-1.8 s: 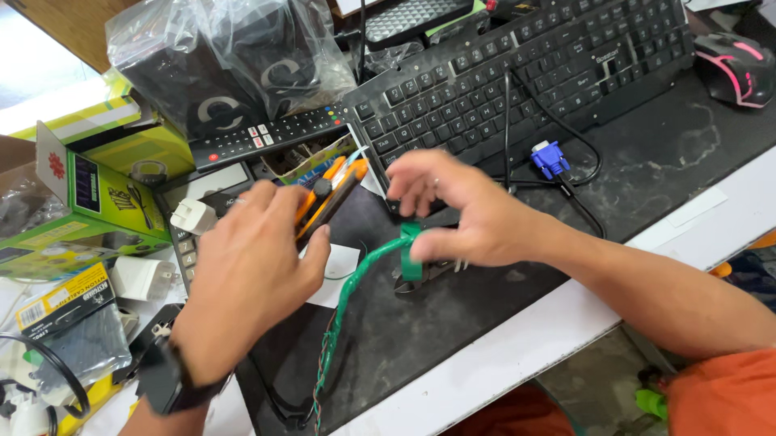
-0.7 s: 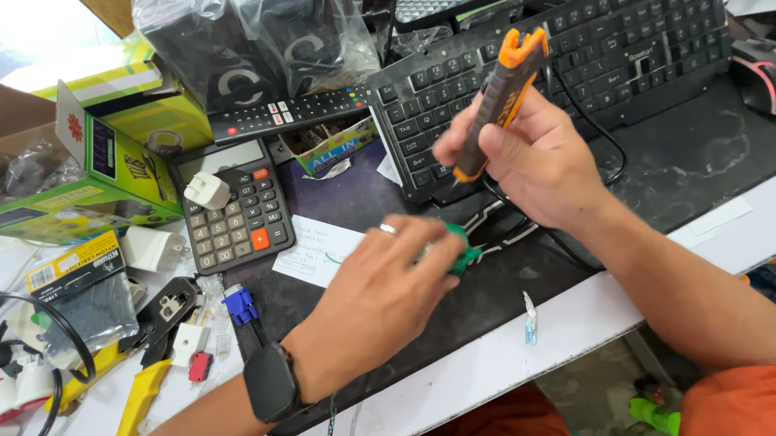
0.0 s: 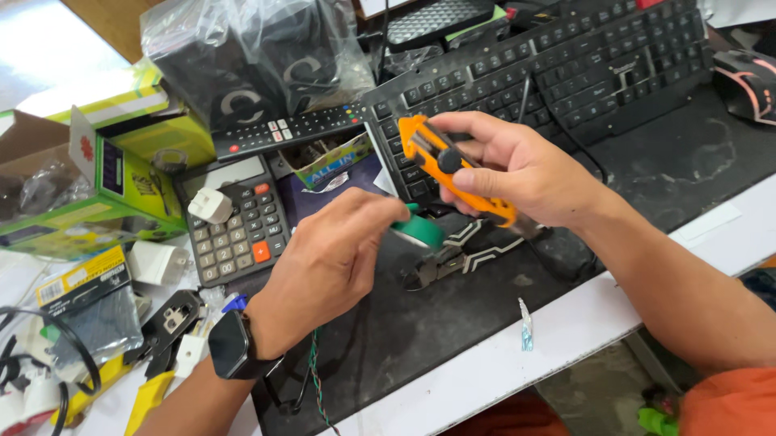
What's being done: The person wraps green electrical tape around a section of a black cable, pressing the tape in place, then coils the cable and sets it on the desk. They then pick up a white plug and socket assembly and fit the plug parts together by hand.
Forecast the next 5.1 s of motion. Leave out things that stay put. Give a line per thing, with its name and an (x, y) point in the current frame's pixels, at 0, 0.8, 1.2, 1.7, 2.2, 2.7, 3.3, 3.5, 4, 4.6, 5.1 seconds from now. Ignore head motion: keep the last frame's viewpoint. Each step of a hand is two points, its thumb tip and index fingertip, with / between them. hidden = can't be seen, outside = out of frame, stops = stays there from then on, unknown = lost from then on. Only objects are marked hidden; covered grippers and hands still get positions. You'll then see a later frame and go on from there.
orange utility knife: (461, 176) (494, 135) (499, 203) (466, 229) (472, 227) (471, 237) (463, 242) (441, 261) (435, 255) stops
green electrical tape roll: (420, 231) (392, 235) (389, 234) (389, 236) (391, 237) (390, 239) (387, 240) (386, 238) (383, 236) (382, 254) (382, 254)
black VGA cable with green tape: (415, 210) (397, 203) (398, 195) (395, 196) (398, 197) (405, 197) (401, 180) (400, 183) (412, 198) (414, 220) (411, 226)
left hand: (373, 237)/(401, 213) (404, 240)/(377, 222) (404, 233)/(393, 195) (409, 235)/(398, 196) (414, 240)/(402, 199) (416, 242)/(407, 199) (406, 245)/(398, 186) (403, 245)/(398, 191) (412, 256)/(411, 212) (407, 228)/(405, 203) (393, 221)/(411, 217)
right hand: (461, 178)/(433, 134) (490, 160)/(472, 119) (468, 217)/(485, 175) (445, 241)/(441, 221) (451, 238)/(445, 213) (468, 258)/(447, 233) (478, 252)/(450, 228) (455, 282)/(437, 243) (433, 226)/(425, 182) (430, 231)/(424, 218) (430, 230)/(420, 220)

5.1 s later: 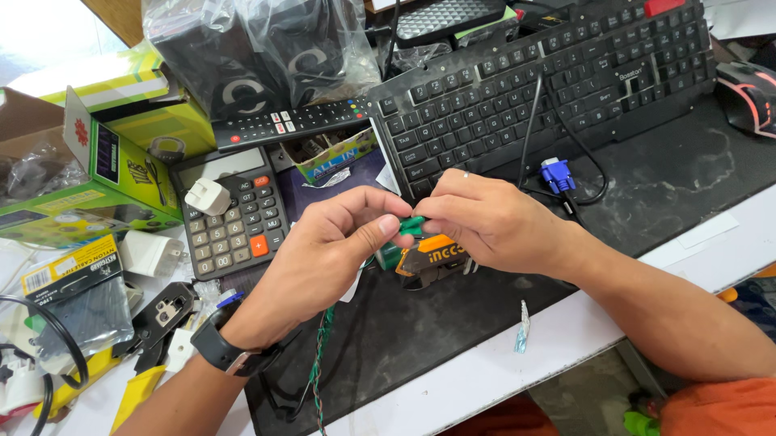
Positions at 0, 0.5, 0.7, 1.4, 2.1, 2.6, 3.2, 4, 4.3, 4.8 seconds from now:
black VGA cable with green tape: (412, 225) (418, 219) (415, 222) (404, 242) (407, 244) (411, 244) (419, 60) outside outside outside
left hand: (395, 220)/(413, 216) (392, 229)/(409, 204) (403, 235)/(402, 225) (391, 234)/(398, 217) (398, 230)/(405, 222) (402, 230)/(409, 221) (377, 227)/(393, 192) outside outside (362, 23)/(387, 20)
right hand: (431, 229)/(421, 219) (431, 226)/(420, 212) (427, 231)/(418, 218) (419, 255)/(414, 241) (418, 256)/(418, 239) (417, 260)/(417, 243) (513, 54)/(505, 74) outside outside outside

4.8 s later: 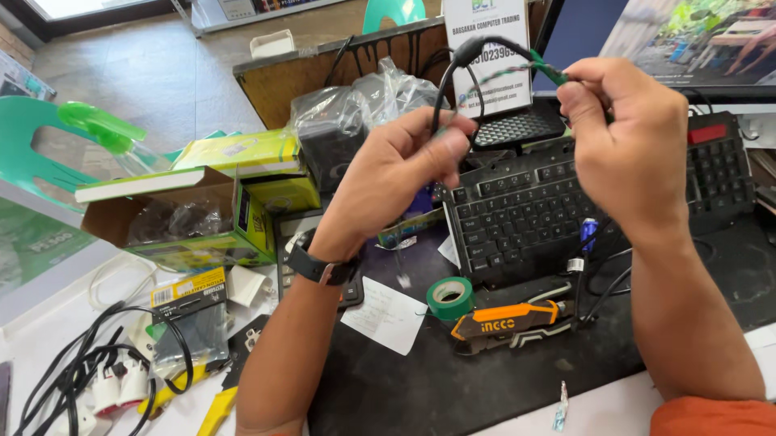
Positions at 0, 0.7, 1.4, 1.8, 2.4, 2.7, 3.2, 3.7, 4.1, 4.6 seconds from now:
black VGA cable with green tape: (533, 61) (463, 110) (428, 155) (418, 161) (384, 182) (380, 189) (434, 186) (478, 160) (443, 159) (443, 146)
left hand: (453, 140)/(469, 135) (394, 105)/(433, 111) (382, 123)/(397, 92) (394, 119)/(401, 87) (290, 85)/(339, 95) (303, 81)/(356, 88) (440, 134)/(446, 145) (517, 219)/(499, 165) (437, 118)/(453, 113) (475, 158)/(435, 135)
right hand: (564, 80)/(566, 72) (502, 150)/(491, 121) (447, 176)/(447, 159) (438, 194)/(426, 166) (485, 273)/(466, 216) (479, 276)/(479, 262) (560, 193)/(536, 166) (521, 157)/(552, 130) (537, 185)/(560, 96) (515, 163)/(507, 120)

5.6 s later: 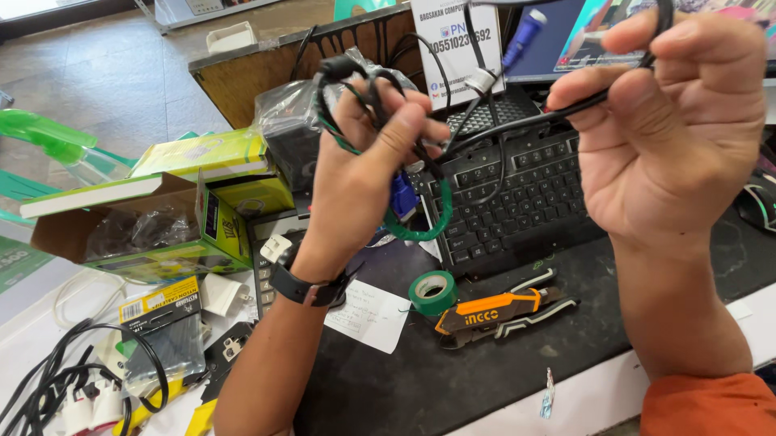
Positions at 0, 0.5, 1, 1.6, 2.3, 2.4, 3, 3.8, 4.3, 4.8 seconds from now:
black VGA cable with green tape: (418, 151) (411, 134) (402, 137) (349, 123) (389, 137) (371, 128) (370, 144) (368, 152) (386, 158) (424, 174)
left hand: (408, 113)/(401, 111) (401, 135)/(394, 123) (403, 110)/(381, 102) (322, 83)/(296, 91) (383, 105)/(378, 102) (348, 88)/(359, 84) (280, 110)/(302, 71) (351, 126)/(326, 97) (414, 136)/(393, 112) (486, 174)/(454, 143)
right hand: (637, 89)/(674, 51) (702, 43)/(720, 43) (651, 63)/(656, 59) (580, 94)/(573, 81) (465, 162)/(486, 103) (458, 184)/(476, 117) (441, 183)/(466, 136) (425, 245)/(395, 138) (416, 241)/(421, 111) (432, 200)/(436, 136)

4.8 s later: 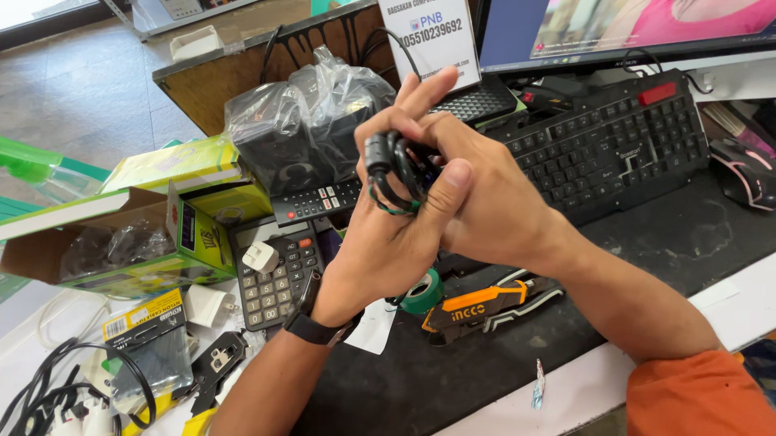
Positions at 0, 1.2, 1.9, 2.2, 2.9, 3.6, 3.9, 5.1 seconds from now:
black VGA cable with green tape: (400, 172) (416, 174) (419, 201) (417, 231) (336, 295) (370, 328) (365, 352) (384, 336)
left hand: (460, 169)/(426, 139) (368, 125)/(344, 99) (393, 273)/(331, 197) (354, 376)/(318, 316) (347, 347)/(270, 284) (357, 374)/(335, 319) (351, 395)/(336, 353) (361, 349)/(360, 347)
right hand: (411, 197)/(410, 132) (399, 231)/(414, 161) (402, 235)/(397, 216) (401, 260)/(386, 242) (332, 331)/(311, 310) (386, 344)/(349, 317) (388, 390)/(359, 357) (406, 331)/(402, 324)

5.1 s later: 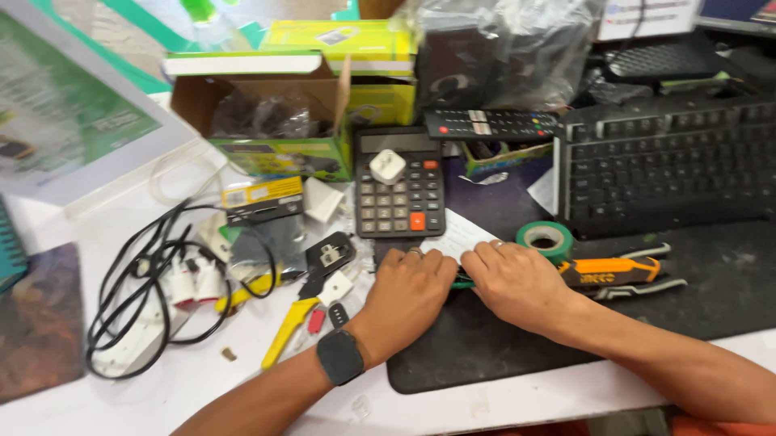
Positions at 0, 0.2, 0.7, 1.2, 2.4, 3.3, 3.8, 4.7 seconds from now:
black VGA cable with green tape: (461, 276) (463, 275) (444, 263) (448, 257) (251, 139) (189, 150) (82, 213) (68, 282)
bag of cable ties with yellow label: (264, 224) (264, 224) (264, 224) (264, 224) (282, 216) (340, 217) (319, 233) (302, 240)
left hand: (438, 281)/(438, 279) (441, 279)/(438, 272) (415, 268)/(418, 245) (419, 267)/(426, 243) (224, 177)/(152, 137) (171, 197)/(93, 157) (92, 253)/(6, 241) (101, 270)/(37, 242)
right hand: (479, 277)/(481, 270) (479, 285)/(478, 263) (453, 282)/(456, 254) (450, 274)/(469, 247) (321, 267)/(297, 209) (380, 258)/(360, 221) (338, 273)/(308, 235) outside/(486, 422)

